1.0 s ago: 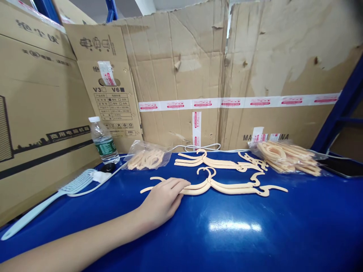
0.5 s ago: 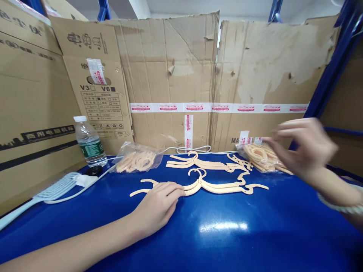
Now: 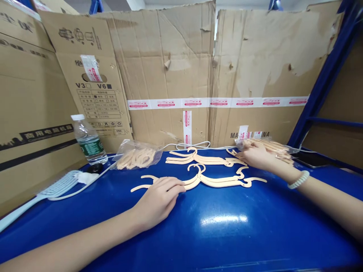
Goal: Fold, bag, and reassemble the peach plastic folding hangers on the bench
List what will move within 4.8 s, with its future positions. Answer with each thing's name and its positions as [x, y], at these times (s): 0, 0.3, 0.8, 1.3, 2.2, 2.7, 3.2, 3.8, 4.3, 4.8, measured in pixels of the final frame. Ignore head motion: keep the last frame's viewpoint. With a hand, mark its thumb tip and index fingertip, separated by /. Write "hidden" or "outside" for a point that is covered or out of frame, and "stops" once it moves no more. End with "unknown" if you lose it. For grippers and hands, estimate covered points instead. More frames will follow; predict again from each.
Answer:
peach folding hanger: [195, 158] [195, 158] [195, 158] [195, 158] [194, 154] [205, 165] [208, 171] [198, 178] [198, 163] [202, 158]
peach hanger end piece: hidden [234, 153] [225, 148] [172, 185] [145, 166] [145, 175] [145, 177] [143, 179] [138, 179] [150, 181]
left hand: [176, 193]/[187, 191] [176, 193]/[187, 192] [187, 204]/[195, 199] [186, 184]/[183, 195] [165, 167]/[161, 170] [160, 176]/[158, 177] [160, 181]/[156, 181] [159, 185]/[152, 186] [159, 179]/[150, 181] [176, 220]/[178, 225]

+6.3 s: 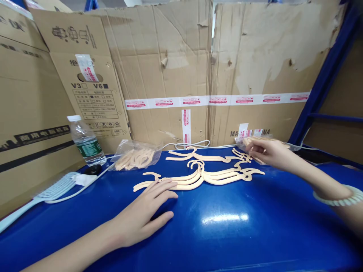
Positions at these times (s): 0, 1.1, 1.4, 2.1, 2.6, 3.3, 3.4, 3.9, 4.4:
peach folding hanger: [202, 178] [202, 178] [202, 178] [202, 178] [205, 179] [206, 179] [206, 179] [206, 179] [209, 181]
left hand: [171, 212]/[179, 201] [167, 198]/[173, 184] stops
right hand: [249, 153]/[248, 154] [253, 179]/[241, 171] [255, 178]/[248, 174] [259, 177]/[255, 175] [256, 178]/[256, 176] [250, 164]/[250, 167] [251, 166]/[250, 168] [259, 167]/[257, 171] [258, 167]/[260, 169]

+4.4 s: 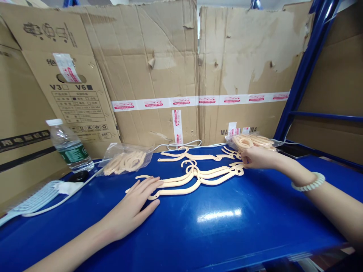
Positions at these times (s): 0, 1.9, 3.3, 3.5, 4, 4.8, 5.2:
peach folding hanger: [185, 156] [185, 156] [185, 156] [185, 156] [185, 156] [187, 144] [197, 159]
peach hanger end piece: hidden [231, 148] [198, 137] [185, 151] [166, 165] [131, 176] [130, 182]
right hand: [246, 164]/[248, 165] [232, 148]/[230, 151] [200, 131]/[204, 137] [183, 142]/[190, 148] [172, 149]/[177, 161] [199, 151]/[201, 150] [207, 167]/[208, 166]

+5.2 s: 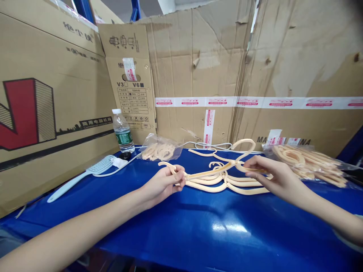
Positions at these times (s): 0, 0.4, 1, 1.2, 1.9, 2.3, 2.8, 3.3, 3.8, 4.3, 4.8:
peach folding hanger: [236, 162] [242, 169] [230, 171] [228, 167] [225, 181] [230, 190] [226, 183] stops
peach hanger end piece: [172, 168] [176, 170] [170, 170] [168, 169] [174, 190] [177, 185] [178, 180] stops
left hand: [188, 172]/[184, 175] [190, 179]/[184, 181] [186, 179]/[176, 178] [186, 175]/[177, 175] [194, 226]/[209, 242] [192, 214]/[203, 217] [193, 211]/[203, 211] [193, 211]/[202, 207] [193, 206]/[197, 211] [197, 204]/[195, 213] [191, 201]/[194, 211]
right hand: [247, 173]/[247, 172] [251, 173]/[249, 173] [248, 184]/[245, 185] [246, 183]/[243, 183] [246, 193]/[251, 196] [259, 201]/[258, 203] [252, 189]/[253, 190] [250, 189]/[252, 189] [249, 188]/[249, 188] [249, 191]/[251, 194] [249, 190]/[250, 193]

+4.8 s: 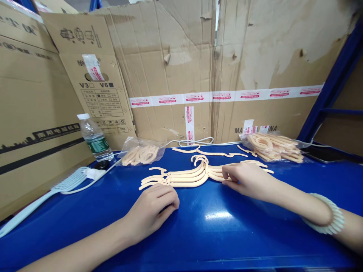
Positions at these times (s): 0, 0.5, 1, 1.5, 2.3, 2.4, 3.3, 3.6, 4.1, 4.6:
peach hanger end piece: [247, 151] [247, 151] [247, 151] [247, 151] hidden hidden [245, 147] [212, 148] [162, 174] [149, 168]
left hand: [172, 201]/[175, 210] [170, 201]/[173, 211] [170, 202]/[172, 212] [171, 200]/[169, 212] [175, 204]/[171, 214] [176, 205]/[171, 214] [178, 210]/[175, 217] [183, 201]/[182, 200] [173, 179]/[171, 189] [161, 172]/[160, 178]
right hand: [227, 179]/[228, 181] [227, 179]/[228, 180] [227, 179]/[227, 181] [226, 179]/[226, 181] [235, 157]/[236, 160] [244, 149]/[244, 153] [245, 145]/[244, 145] [217, 148]/[215, 153] [186, 153]/[186, 156] [212, 152]/[215, 153]

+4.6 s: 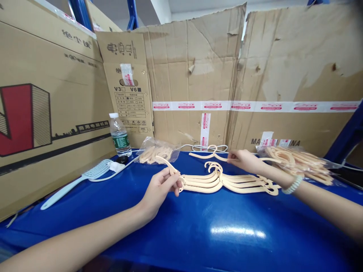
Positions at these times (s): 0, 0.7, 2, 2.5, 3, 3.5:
peach folding hanger: [214, 155] [233, 163] [230, 167] [232, 155] [223, 180] [224, 188]
peach hanger end piece: [170, 168] [170, 168] [168, 172] [171, 165] [172, 193] [170, 190]
left hand: [182, 173]/[180, 178] [183, 172]/[179, 174] [185, 179]/[176, 179] [194, 193]/[188, 196] [201, 233]/[204, 232] [199, 224]/[206, 199]
right hand: [228, 160]/[230, 162] [248, 175]/[246, 171] [248, 181]/[244, 179] [247, 179]/[246, 178] [245, 194]/[248, 194] [245, 192]/[241, 188]

